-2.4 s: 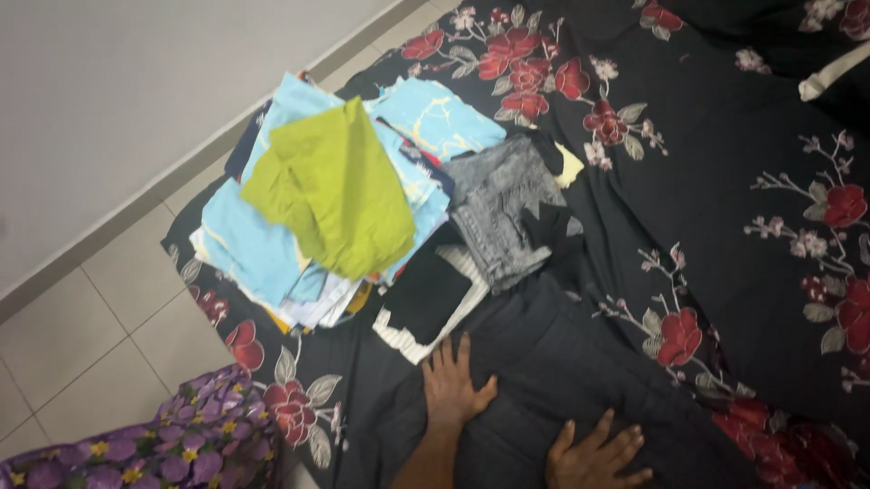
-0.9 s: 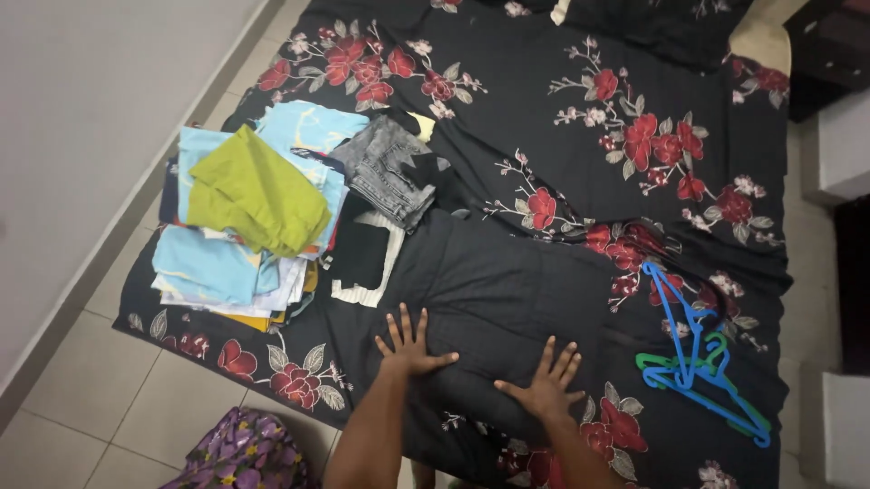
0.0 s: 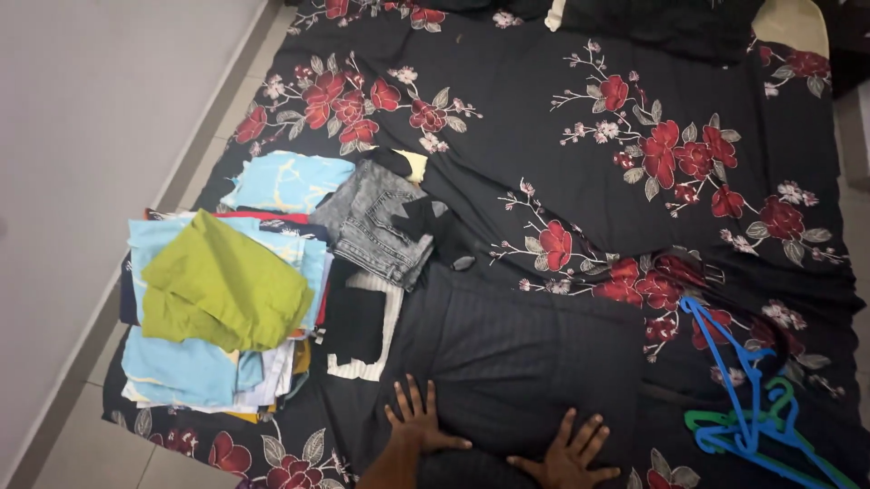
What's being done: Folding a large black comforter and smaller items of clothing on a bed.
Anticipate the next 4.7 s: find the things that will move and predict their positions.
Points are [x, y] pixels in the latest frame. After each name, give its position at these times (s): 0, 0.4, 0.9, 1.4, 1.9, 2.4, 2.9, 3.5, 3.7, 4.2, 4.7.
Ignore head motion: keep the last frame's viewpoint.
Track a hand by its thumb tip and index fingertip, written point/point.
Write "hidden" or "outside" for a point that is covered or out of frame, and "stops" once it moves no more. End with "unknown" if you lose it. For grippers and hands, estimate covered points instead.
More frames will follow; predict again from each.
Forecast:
black comforter: [514, 380] [519, 384] [510, 381] [509, 386] [524, 380] [524, 378] [524, 379] [534, 373] [530, 367] [543, 441] [531, 434]
left hand: [469, 447]/[427, 383] [474, 445]/[429, 379] [479, 441]/[431, 379] [480, 442]/[429, 382] [478, 446]/[431, 378] [481, 446]/[436, 375] [479, 448]/[436, 376] [487, 450]/[444, 377] [489, 446]/[442, 382] outside outside
right hand: [510, 456]/[576, 408] [513, 457]/[583, 411] [521, 462]/[593, 408] [520, 464]/[590, 407] [515, 460]/[586, 408] [522, 450]/[592, 403] [523, 447]/[595, 401] [534, 447]/[606, 400] [535, 444]/[608, 397] outside/[590, 481] outside/[581, 438]

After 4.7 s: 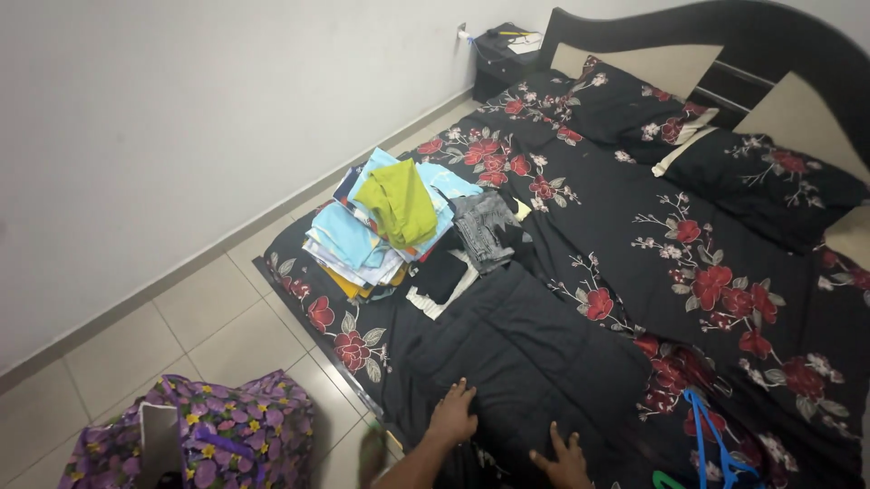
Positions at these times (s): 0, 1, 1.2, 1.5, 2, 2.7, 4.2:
black comforter: [523, 374] [490, 338] [496, 342] [505, 327] [508, 302] [536, 313] [530, 333]
folded black and white striped clothes: [440, 280] [440, 280] [440, 280] [440, 280] [440, 280] [449, 290] [403, 299]
left hand: [472, 417]/[472, 387] [454, 377]/[443, 358] [461, 388]/[452, 365] [461, 369]/[450, 357] [436, 311]/[433, 321] [450, 282]/[423, 294] [407, 306]/[396, 307]
right hand: [529, 448]/[553, 419] [455, 421]/[486, 394] [458, 422]/[487, 395] [477, 401]/[513, 376] [481, 369]/[519, 329] [510, 374]/[515, 379] [508, 374]/[537, 353]

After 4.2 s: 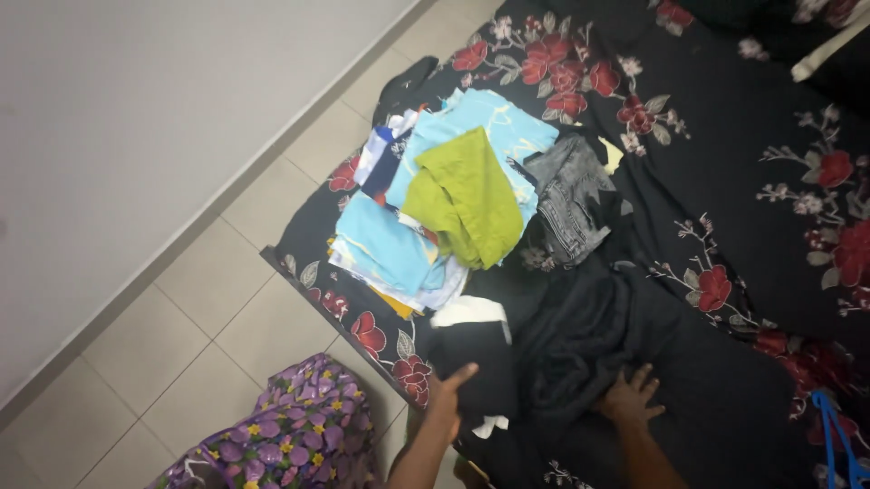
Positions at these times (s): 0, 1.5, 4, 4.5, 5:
black comforter: [639, 380] [559, 417] outside stops
folded black and white striped clothes: [474, 364] [362, 255] [376, 452] stops
purple floral bag: [279, 437] [279, 437] outside outside outside
left hand: [480, 370]/[458, 348] [394, 250]/[372, 270] outside outside outside
right hand: [588, 391]/[624, 362] [562, 447]/[604, 415] unknown

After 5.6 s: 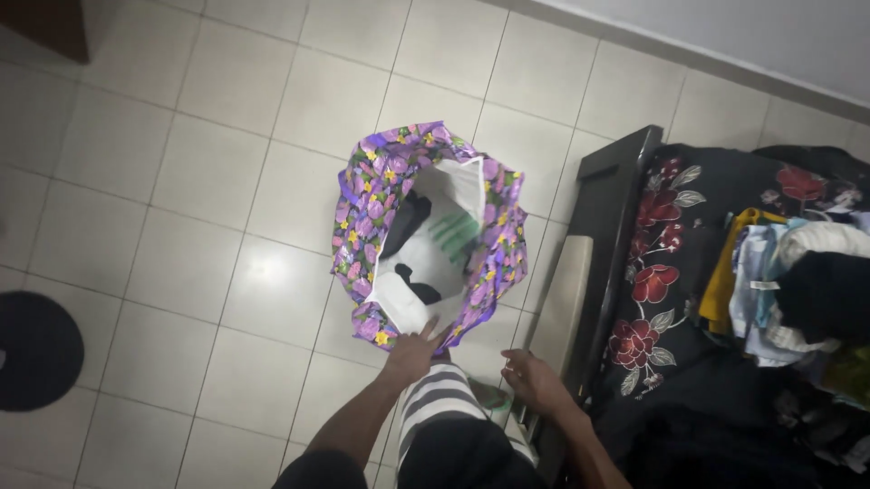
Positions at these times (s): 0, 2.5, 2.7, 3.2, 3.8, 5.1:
black comforter: [734, 455] [734, 455] [734, 455] [734, 455] outside [657, 403]
purple floral bag: [428, 238] hidden [476, 172] stops
black boxer shorts with white waistband: hidden [427, 256] [471, 257] outside outside outside
left hand: [434, 362]/[442, 338] [416, 292]/[405, 275] [458, 283]/[458, 257] outside outside [644, 358]/[657, 342]

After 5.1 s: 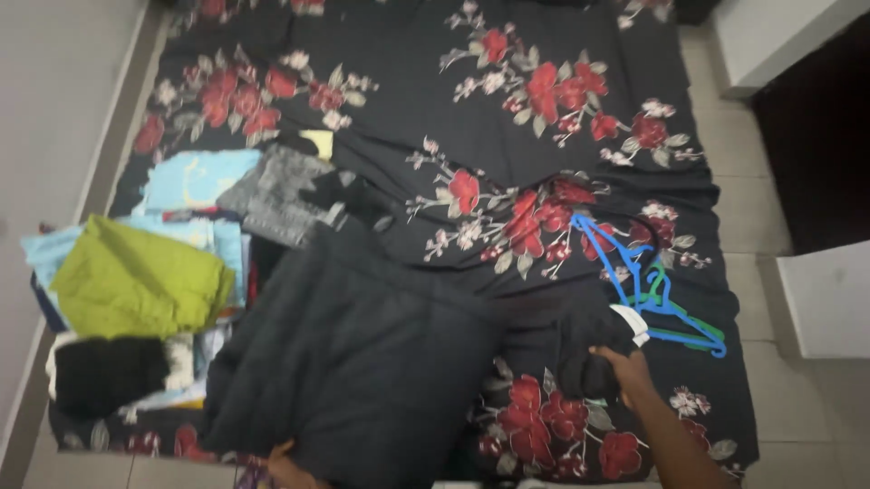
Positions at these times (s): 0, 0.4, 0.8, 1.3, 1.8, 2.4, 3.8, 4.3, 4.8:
black comforter: [353, 369] [367, 367] [392, 364] stops
black boxer shorts with white waistband: [593, 346] [598, 342] [636, 315] [588, 300] [560, 284] [598, 218] [523, 226] [611, 255] [559, 216]
right hand: [596, 353]/[604, 342] [610, 340]/[619, 326] [672, 301]/[679, 290] [611, 285]/[611, 249] [678, 224]/[676, 199] outside/[859, 116] [586, 133]/[588, 111] [720, 62]/[703, 40] [725, 77]/[694, 74]

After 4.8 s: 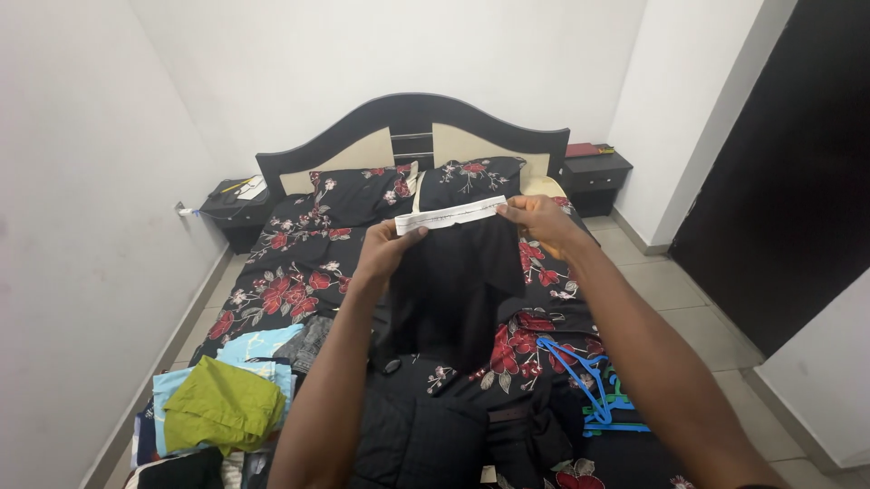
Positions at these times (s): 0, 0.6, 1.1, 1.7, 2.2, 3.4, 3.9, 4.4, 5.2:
black boxer shorts with white waistband: [455, 285] [471, 308] [451, 316] [461, 334] [449, 296] [425, 324] [423, 362] [423, 427] [351, 454]
left hand: [427, 235]/[424, 228] [423, 295]/[420, 295] [407, 280]/[411, 271] [413, 306]/[421, 308] [435, 284]/[431, 262] [401, 272]/[407, 282] [414, 332]/[385, 306] [407, 406]/[409, 399] [346, 478]/[338, 453]
right hand: [497, 213]/[495, 216] [500, 232]/[491, 232] [494, 262]/[485, 257] [496, 286]/[488, 277] [458, 278]/[456, 258] [440, 323]/[434, 298] [424, 338]/[417, 334] [405, 387]/[409, 366] [354, 449]/[367, 440]

